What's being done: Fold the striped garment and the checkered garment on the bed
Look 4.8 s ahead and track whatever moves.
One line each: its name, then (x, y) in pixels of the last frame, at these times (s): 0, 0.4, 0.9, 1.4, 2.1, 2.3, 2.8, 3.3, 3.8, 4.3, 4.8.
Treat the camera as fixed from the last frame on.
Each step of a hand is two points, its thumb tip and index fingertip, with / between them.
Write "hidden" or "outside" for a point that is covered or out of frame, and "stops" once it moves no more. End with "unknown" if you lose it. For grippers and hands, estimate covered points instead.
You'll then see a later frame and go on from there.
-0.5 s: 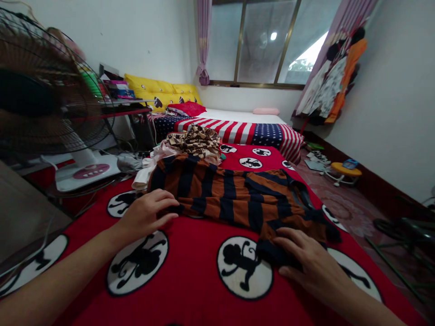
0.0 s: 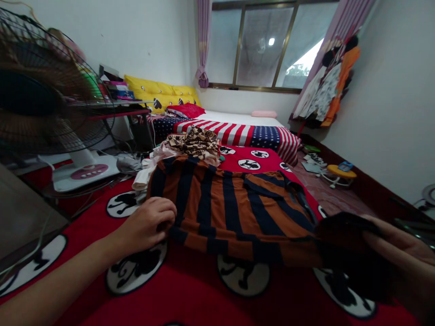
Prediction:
orange and navy striped shirt: (235, 213) (223, 240) (228, 225) (225, 214) (223, 223) (222, 231) (225, 235) (229, 234) (226, 225) (227, 225) (223, 235)
right hand: (360, 231)/(340, 213) (349, 307)/(320, 287) (272, 199)/(272, 193) (266, 154)/(270, 150) (251, 179)/(250, 173) (299, 190)/(298, 189) (313, 218)/(319, 225) (344, 240)/(351, 242) (291, 187)/(296, 193) (294, 184)/(299, 187) (308, 233)/(304, 220)

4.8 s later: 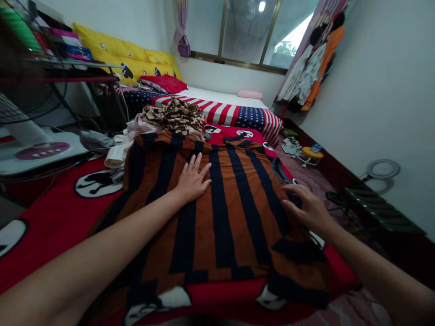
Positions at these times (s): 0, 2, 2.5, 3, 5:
orange and navy striped shirt: (209, 208) (211, 187) (220, 183) (213, 182) (216, 179)
right hand: (284, 199)/(282, 190) (291, 181)/(290, 183) (295, 178)/(296, 180) (308, 190)/(312, 196) (240, 189)/(240, 189)

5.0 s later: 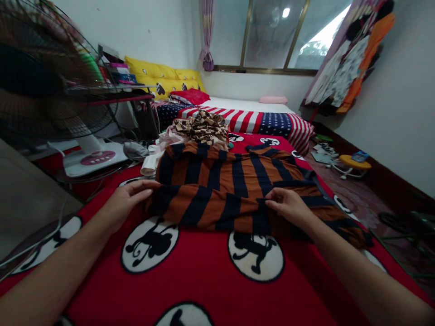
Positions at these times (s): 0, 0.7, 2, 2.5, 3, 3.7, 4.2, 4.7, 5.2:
orange and navy striped shirt: (241, 192) (240, 191) (239, 196) (228, 187) (238, 199) (234, 200) (240, 203) stops
left hand: (158, 191)/(159, 186) (160, 204)/(160, 185) (195, 157)/(200, 153) (195, 160)/(199, 154) (194, 159)/(200, 155) (173, 196)/(187, 196) (172, 205)/(183, 206) (170, 175)/(169, 169) (157, 189)/(149, 194)
right hand: (267, 204)/(267, 203) (261, 186)/(261, 188) (262, 172)/(260, 172) unknown

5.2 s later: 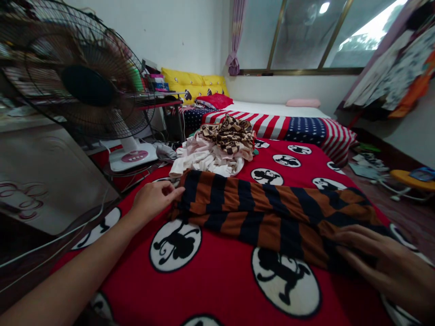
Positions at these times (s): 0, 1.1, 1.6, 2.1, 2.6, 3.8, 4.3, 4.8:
orange and navy striped shirt: (268, 216) (307, 225) (329, 229) (328, 228) (326, 229) (347, 231) hidden hidden
left hand: (184, 192)/(176, 195) (241, 205)/(237, 195) (267, 221)/(263, 214) (290, 252)/(302, 252) (292, 244)/(303, 251) (262, 199)/(264, 208) (252, 190)/(254, 196) (227, 174)/(235, 179)
right hand: (339, 249)/(330, 242) (234, 214)/(236, 183) (395, 231)/(393, 224) (379, 253)/(375, 242) (409, 267)/(391, 253) (293, 225)/(294, 224) unknown

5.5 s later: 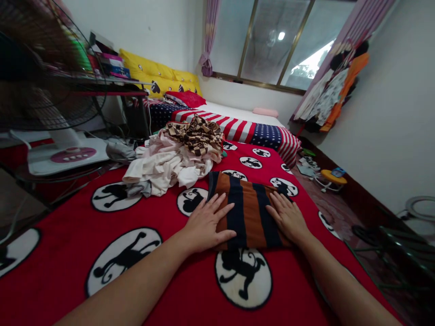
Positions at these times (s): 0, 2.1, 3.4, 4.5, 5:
orange and navy striped shirt: (248, 212) hidden (271, 161) stops
brown and beige checkered garment: (197, 136) (197, 136) (201, 137) (220, 214) (217, 221)
left hand: (236, 235)/(235, 206) (225, 224)/(228, 207) (204, 144)/(192, 123) (186, 194)/(189, 178) (179, 212)/(186, 200)

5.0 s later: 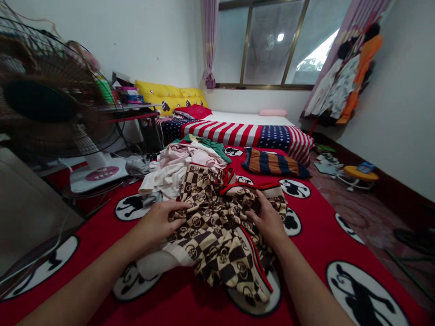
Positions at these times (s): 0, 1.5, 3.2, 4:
brown and beige checkered garment: (224, 226) (231, 219) hidden (232, 249)
left hand: (186, 218)/(192, 207) (213, 177)/(209, 157) (171, 253)/(179, 239) (155, 182)/(155, 179)
right hand: (248, 211)/(252, 194) (272, 194)/(298, 175) unknown

